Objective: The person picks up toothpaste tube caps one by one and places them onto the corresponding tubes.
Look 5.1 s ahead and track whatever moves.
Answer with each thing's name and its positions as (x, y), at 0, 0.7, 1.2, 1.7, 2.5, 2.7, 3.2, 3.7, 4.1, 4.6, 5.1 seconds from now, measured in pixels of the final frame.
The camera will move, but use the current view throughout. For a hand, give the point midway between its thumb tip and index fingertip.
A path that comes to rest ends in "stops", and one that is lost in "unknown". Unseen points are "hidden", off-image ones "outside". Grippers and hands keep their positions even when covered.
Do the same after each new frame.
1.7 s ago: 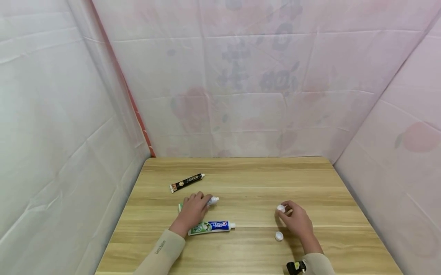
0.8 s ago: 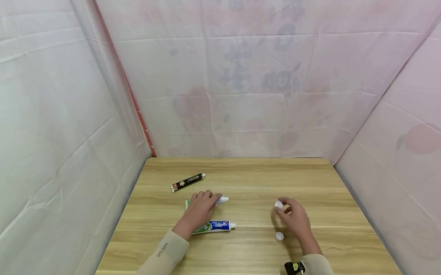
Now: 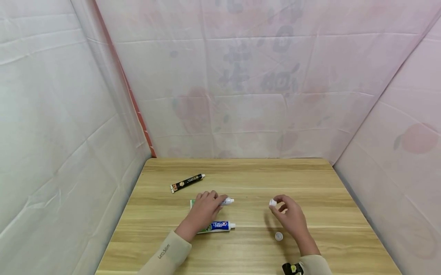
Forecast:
green and white toothpaste tube: (212, 203) (217, 203) (219, 204) (221, 205) (222, 206) stops
white toothpaste cap: (273, 203) (264, 202) (254, 204) (249, 205) (245, 206) stops
left hand: (229, 204) (235, 205) (238, 206) (239, 208) (240, 208) (240, 208) (241, 210) stops
right hand: (277, 206) (268, 205) (258, 208) (252, 210) (248, 211) stops

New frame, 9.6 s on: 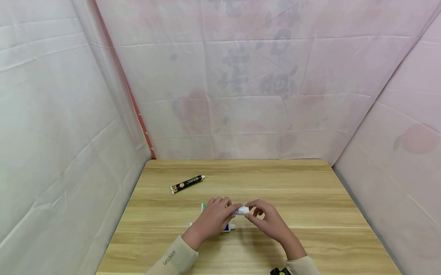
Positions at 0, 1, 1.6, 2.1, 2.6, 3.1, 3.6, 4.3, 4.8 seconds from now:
green and white toothpaste tube: (224, 209) (225, 210) (224, 210) (225, 210) (225, 209) (224, 209) (223, 210) (217, 209) (212, 210)
white toothpaste cap: (246, 210) (246, 211) (247, 211) (247, 211) (247, 210) (246, 210) (245, 211) (237, 209) (231, 208)
left hand: (243, 213) (245, 213) (244, 214) (245, 214) (244, 213) (244, 213) (242, 213) (234, 211) (229, 211)
right hand: (249, 214) (250, 212) (247, 214) (248, 215) (248, 213) (247, 213) (250, 213) (260, 215) (265, 220)

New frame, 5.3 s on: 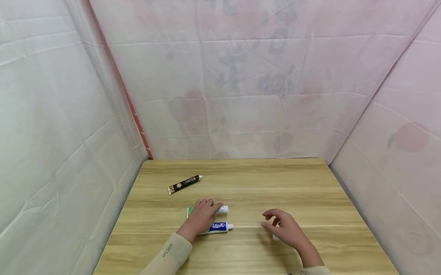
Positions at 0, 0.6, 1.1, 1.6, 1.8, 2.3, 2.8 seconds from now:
left hand: (224, 211) (224, 211) (223, 210) (224, 212) (223, 213) (222, 213) (216, 203)
right hand: (267, 222) (270, 228) (272, 229) (273, 232) (273, 233) stops

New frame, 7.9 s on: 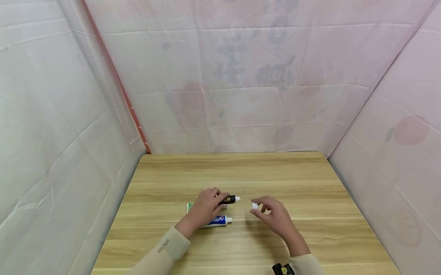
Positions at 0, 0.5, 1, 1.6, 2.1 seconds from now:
left hand: (232, 202) (237, 206) (239, 207) (241, 210) (242, 211)

